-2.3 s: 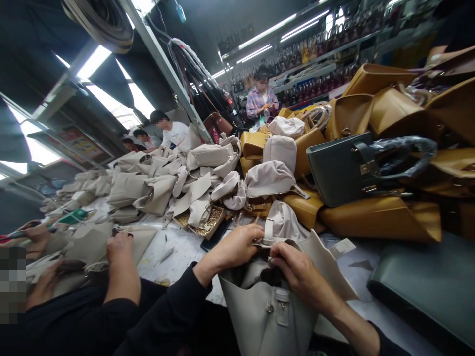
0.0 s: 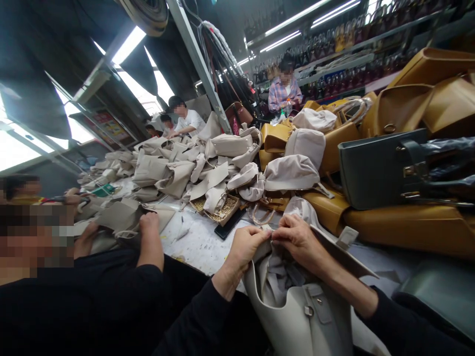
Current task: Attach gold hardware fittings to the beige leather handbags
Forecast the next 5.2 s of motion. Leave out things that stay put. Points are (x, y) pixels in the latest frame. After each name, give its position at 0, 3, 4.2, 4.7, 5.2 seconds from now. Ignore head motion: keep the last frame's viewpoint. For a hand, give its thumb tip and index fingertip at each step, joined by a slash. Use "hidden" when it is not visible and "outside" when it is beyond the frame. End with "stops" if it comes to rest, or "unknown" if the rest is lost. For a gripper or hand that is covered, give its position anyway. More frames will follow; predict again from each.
beige leather handbag: (297, 302) (268, 276) (260, 289) (251, 270) (235, 264)
left hand: (273, 232)/(267, 242) (269, 253)/(270, 242) (247, 245)/(250, 243) (236, 262)/(242, 258) (223, 267)/(230, 260)
right hand: (274, 238)/(275, 246) (274, 244)/(276, 241) (263, 248)/(255, 235) unknown

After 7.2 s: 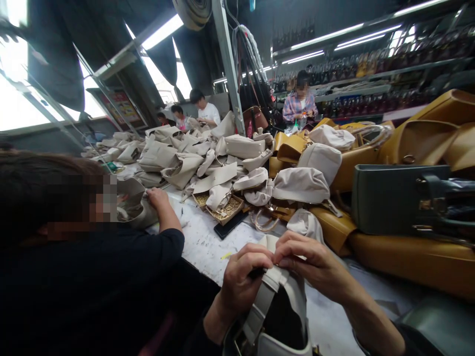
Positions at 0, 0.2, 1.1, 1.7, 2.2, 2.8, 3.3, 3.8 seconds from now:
left hand: (273, 272)/(272, 270) (275, 272)/(272, 271) (268, 281)/(263, 281) (270, 280)/(266, 280) (271, 279)/(265, 279) (270, 277)/(263, 278) (272, 279)/(265, 280) (271, 281)/(264, 282)
right hand: (278, 263)/(274, 268) (279, 264)/(274, 270) (271, 271)/(275, 274) (266, 271)/(282, 282) (276, 273)/(275, 276) (279, 274)/(274, 276) (270, 270)/(278, 280) (274, 266)/(277, 275)

